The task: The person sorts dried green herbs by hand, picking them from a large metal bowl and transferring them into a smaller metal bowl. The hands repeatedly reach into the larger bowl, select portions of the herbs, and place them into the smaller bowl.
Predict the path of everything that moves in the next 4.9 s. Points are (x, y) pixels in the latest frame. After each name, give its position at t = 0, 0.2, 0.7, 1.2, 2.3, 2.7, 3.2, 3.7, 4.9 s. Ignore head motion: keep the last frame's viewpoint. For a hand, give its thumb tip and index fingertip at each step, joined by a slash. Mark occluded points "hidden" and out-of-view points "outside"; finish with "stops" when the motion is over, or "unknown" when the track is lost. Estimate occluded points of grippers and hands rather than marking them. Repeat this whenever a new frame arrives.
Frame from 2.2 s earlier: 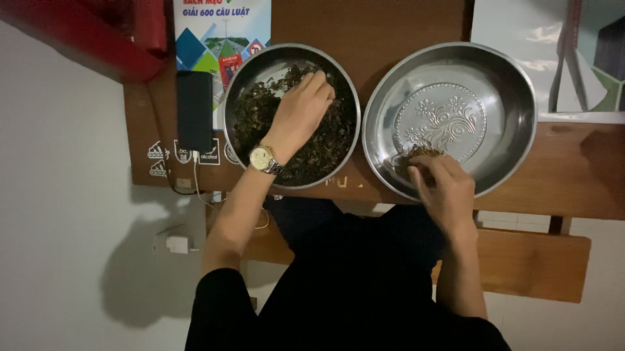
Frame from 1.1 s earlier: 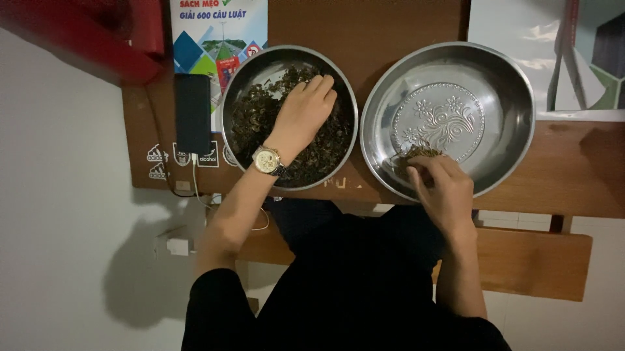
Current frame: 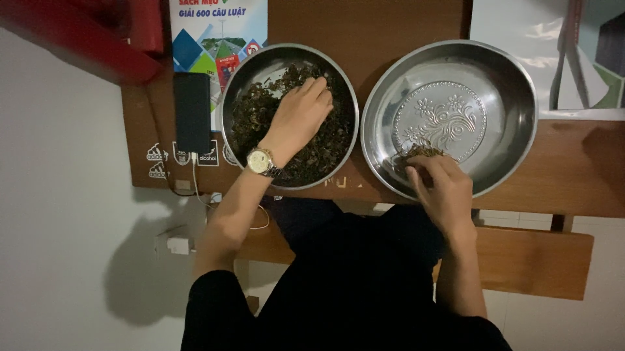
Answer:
left hand: (331, 104)/(324, 105) (332, 100)/(326, 101) (319, 105)/(333, 97) (318, 109)/(334, 99) (315, 148)/(311, 152) (311, 154)/(307, 159) (311, 161)/(308, 163) (287, 153)/(285, 160) (286, 166)/(283, 165)
right hand: (410, 166)/(410, 161) (410, 166)/(411, 162) (410, 166)/(411, 162) (409, 166)/(411, 162) (327, 149)/(327, 145) (343, 151)/(342, 149) (323, 157)/(320, 155) (337, 137)/(335, 132) (317, 146)/(318, 152)

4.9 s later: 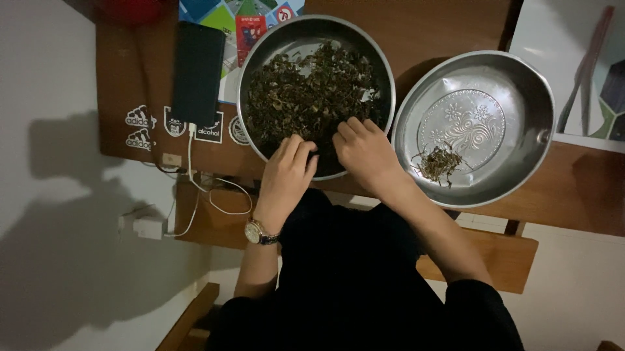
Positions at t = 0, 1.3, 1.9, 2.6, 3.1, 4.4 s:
left hand: (315, 155)/(313, 153) (314, 147)/(325, 142) (311, 148)/(316, 145) (305, 156)/(303, 160) (300, 154)/(299, 161) (427, 175)/(427, 180)
right hand: (344, 137)/(345, 144) (350, 147)/(352, 153) (350, 149)/(349, 150) (344, 142)/(344, 147) (363, 151)/(362, 144) (448, 168)/(451, 168)

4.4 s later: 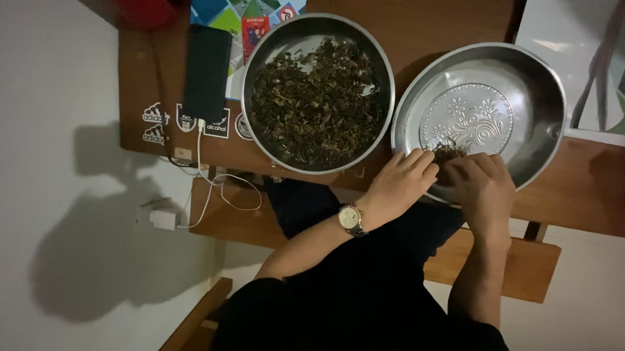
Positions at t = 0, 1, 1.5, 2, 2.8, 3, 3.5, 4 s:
left hand: (426, 170)/(426, 175) (327, 121)/(317, 129) (340, 90)/(347, 85) (331, 82)/(352, 76) (325, 83)/(353, 75) (325, 84)/(353, 72) (352, 119)/(351, 121) (340, 146)/(340, 148)
right hand: (450, 164)/(452, 163) (437, 168)/(445, 165) (441, 165)/(446, 163) (440, 167)/(445, 166) (437, 167)/(443, 166) (435, 168)/(442, 166) (394, 152)/(399, 147) (350, 144)/(349, 146)

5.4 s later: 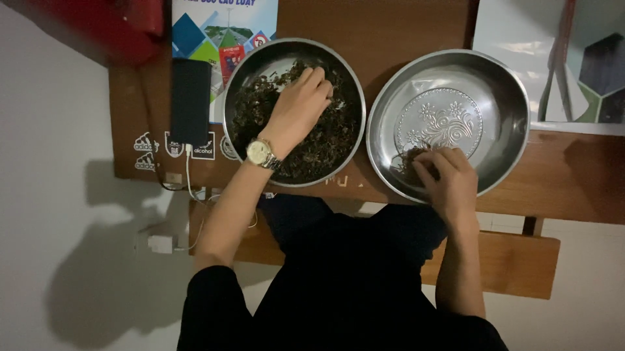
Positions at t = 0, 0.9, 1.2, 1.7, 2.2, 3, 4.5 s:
left hand: (328, 93)/(324, 97) (330, 104)/(324, 97) (327, 105)/(321, 102) (321, 95)/(340, 92) (348, 98)/(344, 95) (331, 100)/(331, 104) (286, 148)/(287, 146)
right hand: (415, 162)/(417, 160) (416, 163)/(419, 159) (412, 164)/(417, 161) (414, 164)/(418, 159) (414, 162)/(418, 161) (403, 162)/(405, 159) (429, 160)/(432, 163)

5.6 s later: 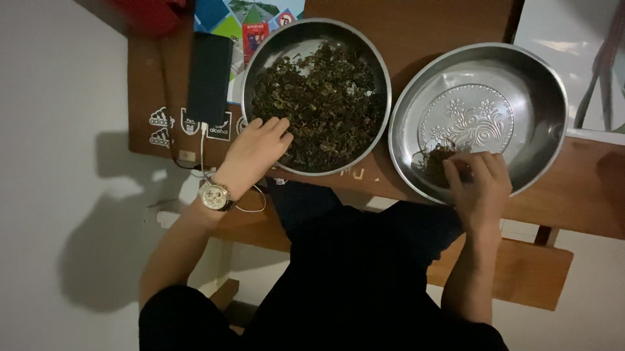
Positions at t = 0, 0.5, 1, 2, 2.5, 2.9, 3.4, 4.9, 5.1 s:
dried herb sprig: hidden hidden hidden (333, 158) (343, 178) (352, 198) hidden hidden hidden
left hand: (274, 145)/(284, 141) (277, 142)/(284, 140) (291, 140)/(288, 142) (330, 162)/(331, 159) (340, 178)/(342, 179) (349, 203)/(350, 203) (313, 180)/(314, 176) (340, 125)/(339, 124) (342, 135)/(340, 134)
right hand: (445, 159)/(453, 160) (447, 158)/(450, 159) (435, 159)/(438, 159) (337, 156)/(337, 155) (348, 176)/(349, 175) (357, 199)/(356, 200) (453, 180)/(453, 180) (449, 169)/(456, 168) (446, 168)/(453, 167)

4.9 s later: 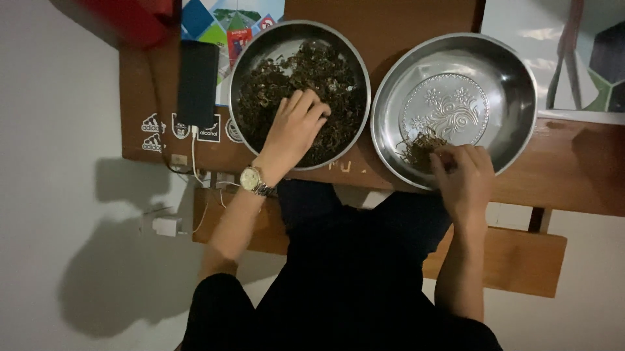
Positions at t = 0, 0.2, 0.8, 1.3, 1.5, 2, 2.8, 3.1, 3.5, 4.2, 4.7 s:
left hand: (324, 117)/(323, 116) (327, 128)/(326, 126) (329, 125)/(327, 124) (326, 121)/(324, 123) (322, 122)/(318, 127) (333, 144)/(329, 150) (324, 151)/(321, 153) (328, 137)/(329, 132) (330, 131)/(330, 128) stops
right hand: (433, 154)/(439, 153) (430, 153)/(436, 151) (429, 151)/(433, 150) (425, 153)/(428, 152) (416, 150)/(418, 149) (338, 152)/(342, 148) (336, 156)/(335, 151) (398, 147)/(401, 144) (433, 148)/(438, 146) (430, 153)/(436, 151) (428, 153)/(433, 152)

